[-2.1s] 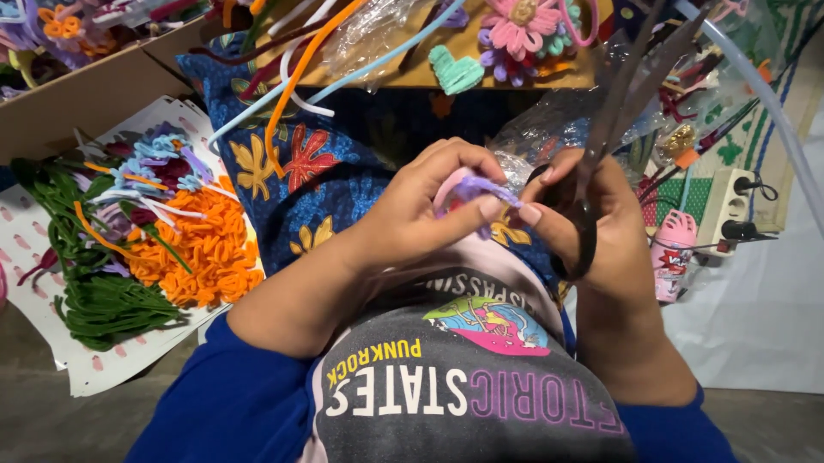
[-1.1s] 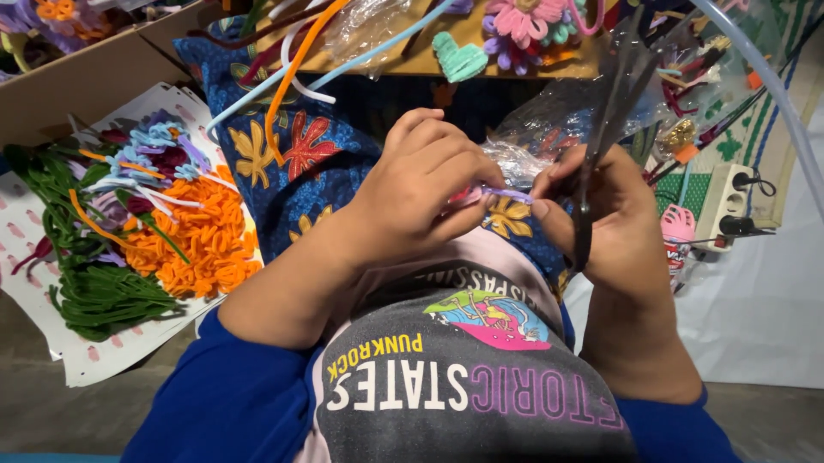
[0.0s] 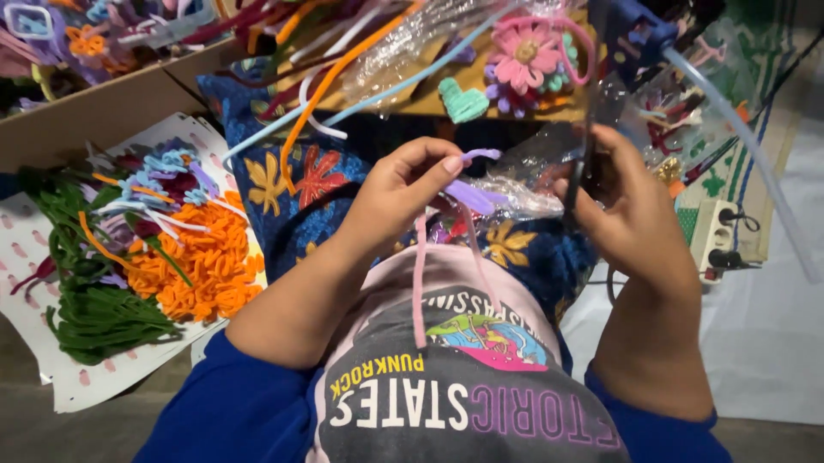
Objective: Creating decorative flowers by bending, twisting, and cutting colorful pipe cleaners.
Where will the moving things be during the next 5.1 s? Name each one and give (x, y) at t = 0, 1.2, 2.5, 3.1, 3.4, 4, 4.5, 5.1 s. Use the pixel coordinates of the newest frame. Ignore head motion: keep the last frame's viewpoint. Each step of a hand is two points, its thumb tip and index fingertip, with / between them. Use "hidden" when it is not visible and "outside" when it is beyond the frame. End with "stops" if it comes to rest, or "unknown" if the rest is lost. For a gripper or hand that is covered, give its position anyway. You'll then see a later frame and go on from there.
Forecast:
black-handled scissors: (586, 129) (494, 40) stops
purple and pink pipe cleaner petal: (463, 194) (482, 185) (504, 214) (505, 210) (502, 207) (491, 194) (486, 185) (472, 177)
left hand: (451, 167)/(462, 163) (468, 185)/(490, 139) (482, 218)/(504, 177) (478, 210)/(483, 201) (480, 205)/(485, 199) (494, 217)/(494, 173) (494, 203)/(499, 186) (490, 194)/(489, 180)
right hand: (564, 194)/(578, 132) (507, 211)/(489, 176) (527, 212)/(535, 190) (530, 217)/(540, 194) (523, 218)/(528, 205) (518, 201)/(522, 194) (517, 194)/(519, 193) (501, 194)/(499, 194)

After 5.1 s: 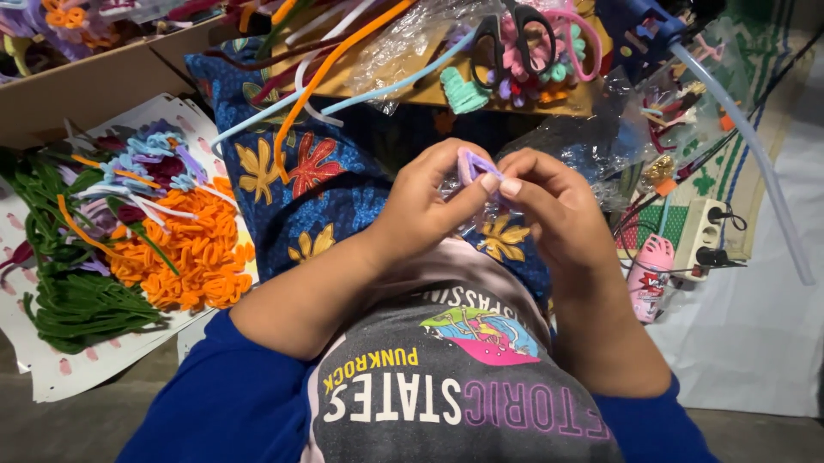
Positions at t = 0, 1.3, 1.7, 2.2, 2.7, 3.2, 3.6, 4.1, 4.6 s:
black-handled scissors: (507, 26) (523, 111) (545, 127) (533, 145) (539, 153) (547, 222) stops
purple and pink pipe cleaner petal: (476, 168) (474, 163) (484, 176) (495, 188) (496, 195) (484, 176) stops
left hand: (495, 186)/(494, 172) (480, 172)/(483, 167) (485, 190)/(498, 173) (501, 198)/(512, 180) (509, 212)/(519, 194) (487, 189)/(494, 179) (492, 190)/(505, 182) (491, 199)/(498, 187) (491, 204)/(499, 192)
right hand: (505, 186)/(502, 186) (503, 198)/(534, 103) (514, 199)/(536, 115) (525, 207)/(516, 140) (524, 213)/(518, 151) (527, 279)/(548, 217) (528, 282)/(547, 220) (543, 275)/(556, 214) (532, 282)/(544, 215)

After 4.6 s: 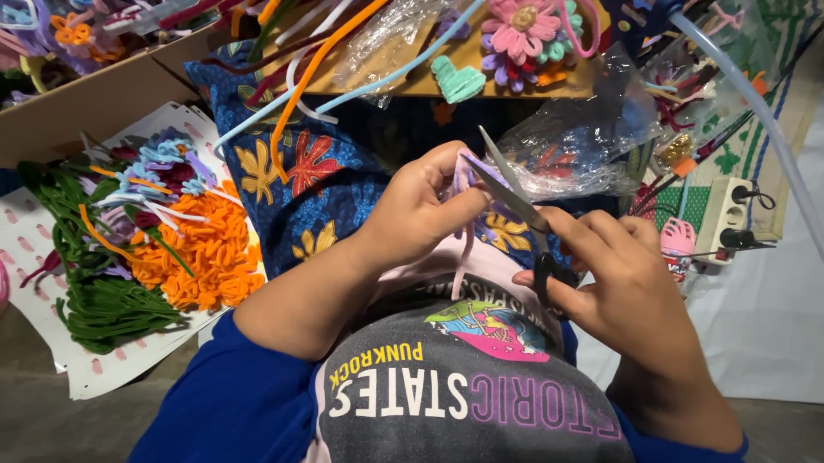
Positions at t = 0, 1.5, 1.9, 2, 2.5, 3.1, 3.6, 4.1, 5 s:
black-handled scissors: (537, 221) (524, 213) (522, 212) (522, 212) (521, 212) (519, 216) (577, 111) outside (503, 28)
purple and pink pipe cleaner petal: (474, 177) (473, 179) (471, 177) (472, 178) (471, 181) (474, 187) (472, 179) (469, 153) (502, 171)
left hand: (480, 202)/(488, 189) (481, 206)/(485, 196) (482, 203)/(486, 193) (481, 209)/(488, 196) (479, 211)/(487, 201) (480, 220)/(502, 200) (472, 186)/(483, 167) (464, 169)/(485, 119) (494, 185)/(501, 156)
right hand: (529, 280)/(538, 210) (527, 272)/(532, 200) (518, 270)/(527, 204) (530, 272)/(529, 199) (529, 275)/(527, 202) (511, 290)/(523, 210) (539, 180)/(585, 102) (502, 23)/outside (523, 185)/(521, 169)

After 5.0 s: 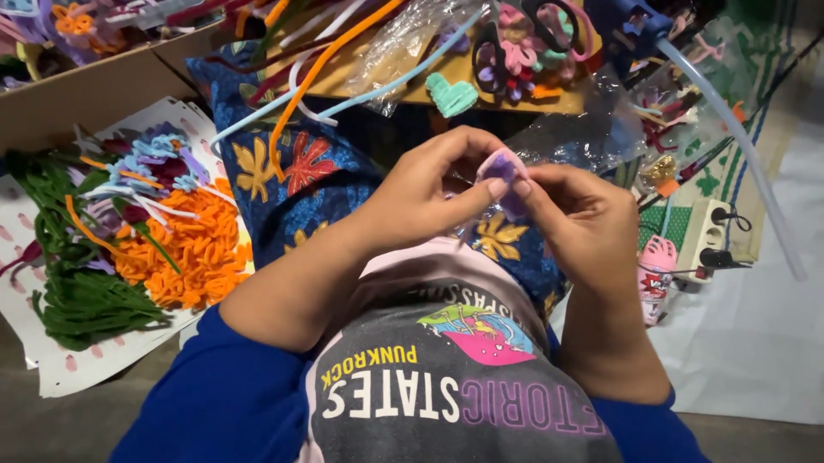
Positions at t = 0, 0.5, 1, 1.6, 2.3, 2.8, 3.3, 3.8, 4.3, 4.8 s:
left hand: (496, 189)/(503, 161) (507, 175)/(505, 161) (498, 169)/(503, 155) (513, 171)/(517, 163) (512, 164)/(514, 155) (508, 164)/(513, 160) (510, 151)/(516, 144) (505, 165)/(507, 157) (518, 189)/(516, 185) (511, 181)/(509, 174)
right hand: (522, 191)/(520, 176) (506, 204)/(506, 189) (506, 201)/(507, 186) (509, 201)/(498, 178) (509, 196)/(484, 215) (523, 194)/(488, 217) (525, 194)/(491, 208) (515, 203)/(491, 219) (530, 193)/(492, 220) (511, 213)/(498, 226)

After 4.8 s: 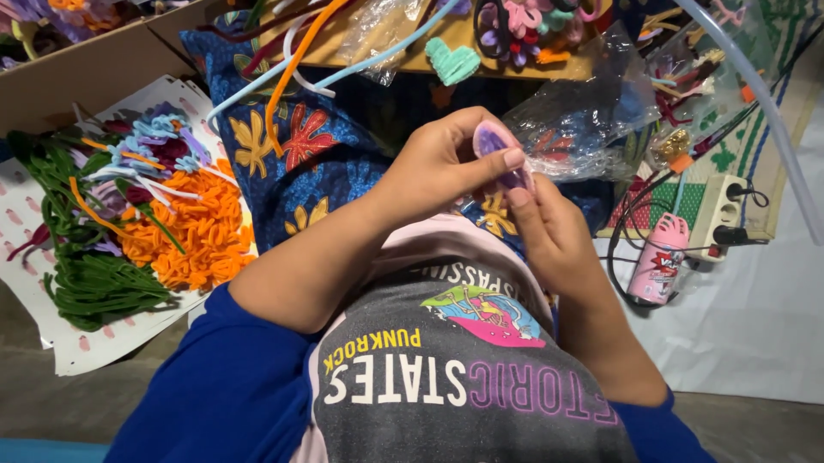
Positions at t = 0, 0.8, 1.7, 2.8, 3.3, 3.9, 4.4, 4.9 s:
purple and pink pipe cleaner petal: (502, 156) (516, 211) (524, 216) (509, 216) (508, 204) (511, 202) (506, 179) (505, 196)
left hand: (516, 159)/(513, 152) (504, 216)/(484, 205) (509, 221)/(504, 209) (504, 208)/(492, 203) (502, 212)/(514, 166) (496, 198)/(507, 183) (485, 160)/(500, 145) (484, 171)/(509, 176)
right hand: (516, 194)/(502, 207) (534, 211)/(516, 219) (548, 212)/(539, 213) (521, 221)/(505, 242) (528, 219)/(524, 235) (536, 218)/(530, 230) (539, 203)/(522, 209) (540, 207)/(534, 227)

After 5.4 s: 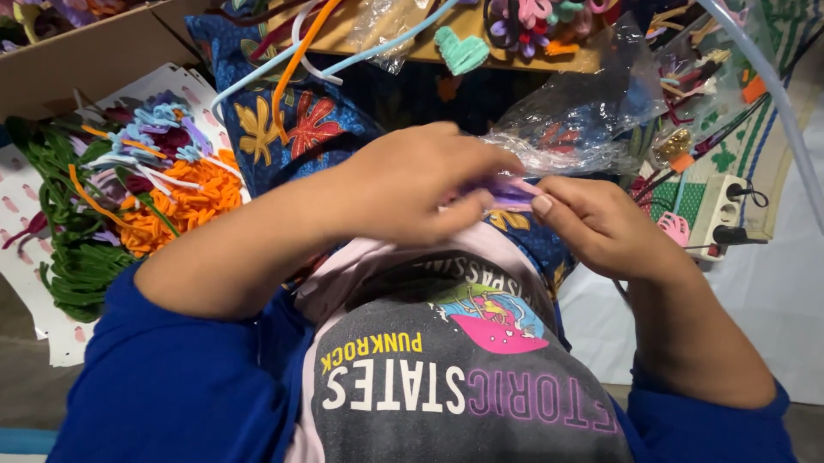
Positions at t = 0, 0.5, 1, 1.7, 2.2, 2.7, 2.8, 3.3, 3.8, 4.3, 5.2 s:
purple and pink pipe cleaner petal: (510, 194) (519, 204) (522, 203) (528, 201) (538, 202) (525, 198) (523, 198) (520, 200) (518, 202) (505, 183) (508, 174)
left hand: (475, 201)/(509, 170) (490, 218)/(508, 186) (509, 220)/(505, 198) (512, 201)/(495, 204) (511, 211)/(508, 197) (509, 200)/(504, 199) (509, 201)/(503, 201) (512, 205)/(501, 204) (510, 210)/(498, 206) (490, 182)/(492, 162) (523, 187)/(514, 189)
right hand: (541, 206)/(542, 221) (539, 212)/(536, 227) (533, 212)/(532, 220) (533, 212)/(538, 182) (544, 222)/(540, 212) (535, 205)/(530, 176) (535, 196)/(531, 178) (530, 210)/(531, 201) (528, 206)/(526, 201) (545, 209)/(543, 202) (524, 217)/(512, 234)

